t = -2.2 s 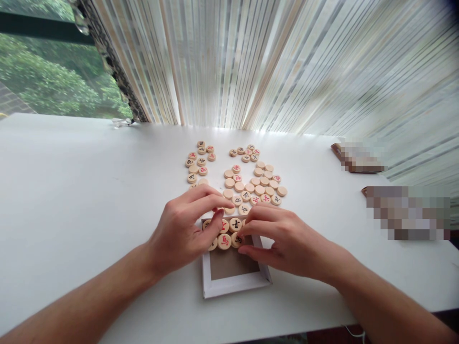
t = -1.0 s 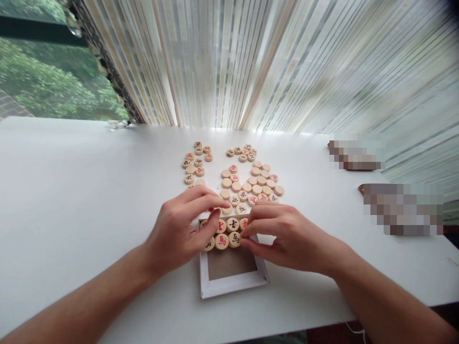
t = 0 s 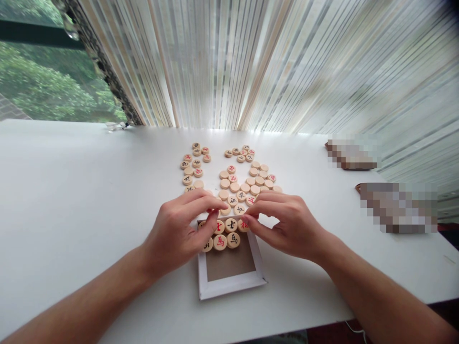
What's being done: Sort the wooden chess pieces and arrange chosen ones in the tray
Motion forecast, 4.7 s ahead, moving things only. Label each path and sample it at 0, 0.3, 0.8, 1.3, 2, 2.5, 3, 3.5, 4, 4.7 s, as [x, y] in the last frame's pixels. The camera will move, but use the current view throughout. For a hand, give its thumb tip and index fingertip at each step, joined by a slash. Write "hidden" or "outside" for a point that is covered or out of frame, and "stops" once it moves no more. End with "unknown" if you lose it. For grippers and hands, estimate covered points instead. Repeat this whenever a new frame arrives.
left hand: [215, 211]/[227, 212] [212, 207]/[224, 208] [198, 188]/[204, 187] [199, 189]/[205, 187] [195, 188]/[200, 187] [194, 186]/[199, 185] [194, 186]/[199, 182] [197, 187]/[201, 185] stops
right hand: [245, 216]/[252, 226] [250, 201]/[253, 211] [262, 177]/[260, 193] [266, 172]/[263, 179] [273, 165]/[268, 174] [272, 166]/[266, 177] [273, 167]/[268, 177] [271, 169]/[267, 181] [266, 174]/[263, 183] [261, 176]/[257, 184]

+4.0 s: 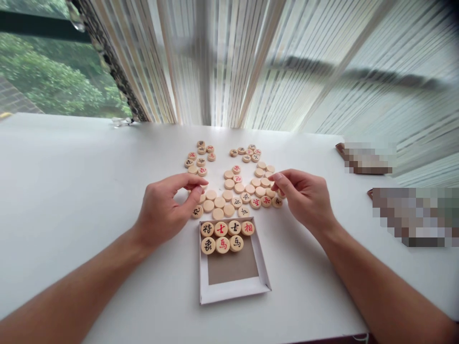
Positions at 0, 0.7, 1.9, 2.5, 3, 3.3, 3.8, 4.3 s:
left hand: [201, 188]/[205, 185] [201, 190]/[207, 188] [189, 176]/[194, 173] [190, 178]/[193, 177] [188, 177]/[192, 174] [185, 179]/[191, 175] [195, 185]/[198, 184] [194, 183]/[195, 182]
right hand: [273, 176]/[269, 185] [267, 178]/[263, 186] [266, 136]/[260, 139] [250, 161]/[249, 163] [248, 176]/[244, 176] [253, 178]/[249, 176] [267, 161]/[269, 166] [279, 170]/[286, 171]

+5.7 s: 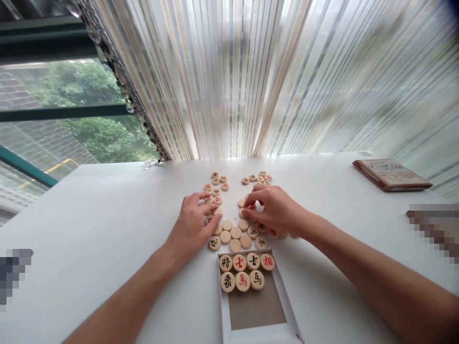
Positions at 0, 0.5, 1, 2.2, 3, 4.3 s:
left hand: [220, 213]/[220, 207] [216, 213]/[219, 211] [219, 215]/[222, 213] [206, 207]/[210, 204] [193, 199]/[193, 195] [201, 201]/[201, 206]
right hand: [243, 211]/[246, 212] [241, 214]/[245, 217] [244, 213]/[243, 213] [246, 201]/[239, 202] [287, 172]/[286, 174] [275, 187]/[278, 190]

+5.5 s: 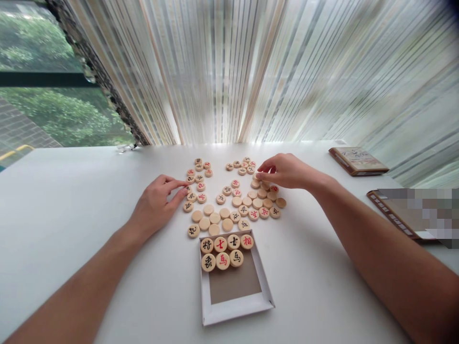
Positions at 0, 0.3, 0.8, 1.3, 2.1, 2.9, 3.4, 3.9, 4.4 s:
left hand: [187, 189]/[190, 184] [187, 189]/[189, 185] [186, 189]/[188, 185] [186, 189]/[187, 186] [187, 190]/[187, 185] [187, 191]/[188, 188] [205, 211]/[209, 203] [209, 209]/[213, 202] [207, 207]/[208, 205]
right hand: [258, 176]/[259, 176] [262, 176]/[258, 177] [257, 177]/[256, 176] [266, 175]/[255, 177] [257, 182]/[253, 182] [263, 178]/[258, 179] [252, 197]/[250, 195] [253, 190]/[252, 195] [268, 183]/[268, 181]

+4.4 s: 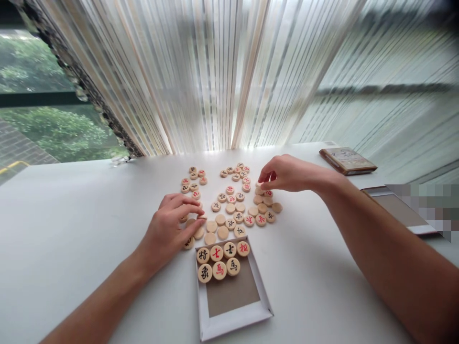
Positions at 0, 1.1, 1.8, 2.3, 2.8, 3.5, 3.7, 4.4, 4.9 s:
wooden chess piece with red chariot character: [260, 189] [259, 189] [259, 192] [259, 192] [259, 191] [246, 176] [228, 206] [229, 237] [232, 244]
wooden chess piece with red character: [191, 225] [191, 225] [189, 221] [192, 215] [195, 216] hidden hidden [193, 217] [193, 217]
left hand: [202, 217]/[204, 215] [186, 212]/[186, 208] [191, 222]/[190, 217] [191, 219]/[198, 217] [194, 220]/[200, 220] [190, 211]/[196, 207] [209, 227]/[212, 216] [225, 243]/[234, 232] [229, 249]/[239, 242]
right hand: [262, 188]/[262, 186] [264, 190]/[263, 191] [260, 184]/[256, 179] [267, 180]/[262, 181] [265, 189]/[262, 188] [240, 180]/[240, 177] [223, 209]/[223, 200] [229, 247]/[229, 233] [228, 255]/[234, 243]

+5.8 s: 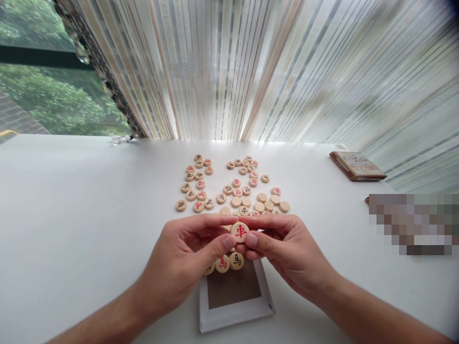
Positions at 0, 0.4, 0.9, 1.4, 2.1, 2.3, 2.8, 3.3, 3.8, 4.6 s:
wooden chess piece with red chariot character: [240, 232] [242, 235] [243, 244] [241, 241] [248, 248] [244, 250] [240, 248] [244, 253] [243, 250] [241, 247]
left hand: [240, 238]/[247, 219] [239, 249]/[244, 225] [243, 261]/[254, 246] [235, 253]/[247, 233] [238, 258]/[261, 243] [243, 263]/[264, 245] [236, 261]/[245, 237] [241, 261]/[256, 245] [241, 262]/[255, 246] [235, 259]/[247, 236]
right hand: [244, 238]/[238, 219] [239, 263]/[240, 226] [238, 264]/[245, 246] [243, 247]/[233, 232] [238, 282]/[249, 250] [239, 271]/[248, 255] [244, 273]/[240, 249] [241, 285]/[246, 257] [241, 271]/[242, 255] [243, 277]/[240, 248]

